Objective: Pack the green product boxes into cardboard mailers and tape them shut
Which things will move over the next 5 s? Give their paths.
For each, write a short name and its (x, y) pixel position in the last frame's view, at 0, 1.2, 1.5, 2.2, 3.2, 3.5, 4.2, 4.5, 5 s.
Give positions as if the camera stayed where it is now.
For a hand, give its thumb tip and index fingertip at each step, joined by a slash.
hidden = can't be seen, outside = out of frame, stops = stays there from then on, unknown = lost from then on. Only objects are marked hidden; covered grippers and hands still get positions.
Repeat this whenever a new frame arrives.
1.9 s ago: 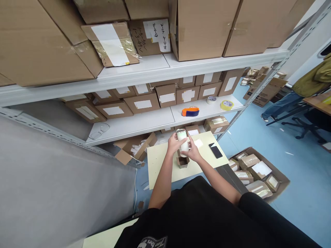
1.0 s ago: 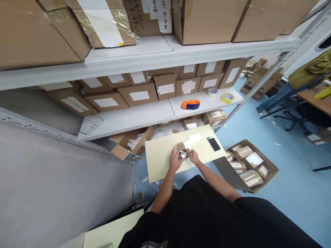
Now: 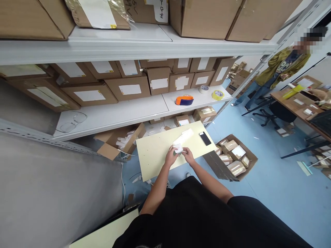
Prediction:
green product box with white lid: (178, 149) (147, 144) stops
orange and blue tape dispenser: (184, 101) (184, 101) (184, 101) (184, 101) (185, 129) (193, 146) (195, 149) stops
left hand: (177, 154)/(178, 150) (146, 144)/(141, 139) unknown
right hand: (182, 152)/(182, 149) (144, 146)/(145, 144) (153, 148)/(155, 142) (194, 119)/(194, 112) (191, 132)/(189, 132) (197, 149)/(195, 149) (210, 136)/(211, 133) stops

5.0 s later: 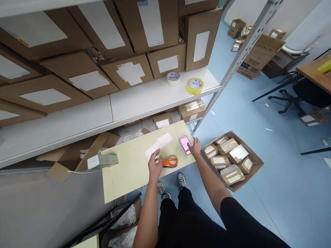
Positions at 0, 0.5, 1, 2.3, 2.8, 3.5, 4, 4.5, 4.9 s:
left hand: (161, 155)/(160, 150) (141, 184)/(135, 174) outside unknown

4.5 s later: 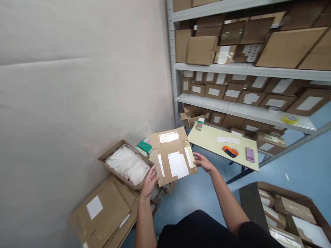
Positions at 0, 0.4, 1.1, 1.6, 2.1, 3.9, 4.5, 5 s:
brown cardboard mailer: (173, 156) (204, 144) (203, 123) (209, 127) (213, 126) (215, 125) (215, 129) (216, 129)
left hand: (160, 175)/(156, 164) (188, 155)/(185, 148) (191, 129)/(191, 127) unknown
right hand: (194, 163)/(190, 155) (218, 159)/(217, 152) (214, 138)/(216, 134) (216, 139)/(217, 137) (227, 148)/(228, 145) (220, 134)/(224, 133) (223, 135)/(223, 137) (219, 137)/(225, 136)

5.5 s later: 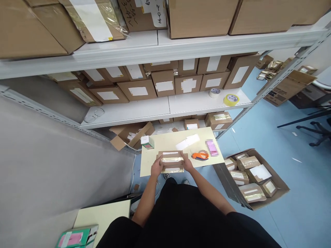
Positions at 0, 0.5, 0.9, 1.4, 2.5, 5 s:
orange and blue tape dispenser: (200, 155) (200, 155) (200, 154) (201, 149) (180, 153) (176, 155)
brown cardboard mailer: (172, 162) (174, 159) (173, 158) (176, 156) (176, 159) hidden
left hand: (164, 162)/(162, 155) (168, 162)/(164, 155) (168, 160)/(163, 154) (171, 160)/(166, 153) (169, 150)/(168, 145) unknown
right hand: (182, 162)/(181, 152) (190, 158)/(193, 151) (198, 161)/(198, 157) (200, 153)/(201, 151) (180, 157)/(181, 152) (175, 155)/(180, 153)

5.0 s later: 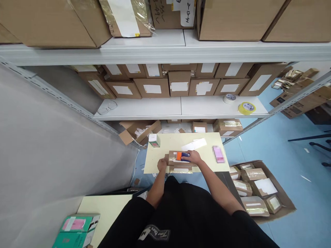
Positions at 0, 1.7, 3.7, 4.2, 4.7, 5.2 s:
orange and blue tape dispenser: (182, 156) (209, 160) stops
brown cardboard mailer: hidden (180, 160) (178, 160) (179, 152) (179, 150) (178, 154)
right hand: (181, 157)/(187, 156) (192, 156)/(193, 157) (187, 161)/(190, 153) (190, 163)/(192, 153) (188, 153)/(186, 150) (187, 162)/(188, 150)

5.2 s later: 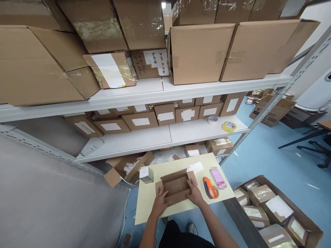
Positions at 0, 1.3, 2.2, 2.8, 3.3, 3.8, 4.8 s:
brown cardboard mailer: (176, 187) (177, 186) outside outside outside hidden (153, 238)
bunch of white padding strips: hidden hidden hidden hidden outside hidden (154, 247)
left hand: (169, 203)/(169, 192) (168, 200)/(170, 199) outside outside unknown
right hand: (188, 196)/(186, 180) (187, 176)/(185, 173) outside/(131, 245) unknown

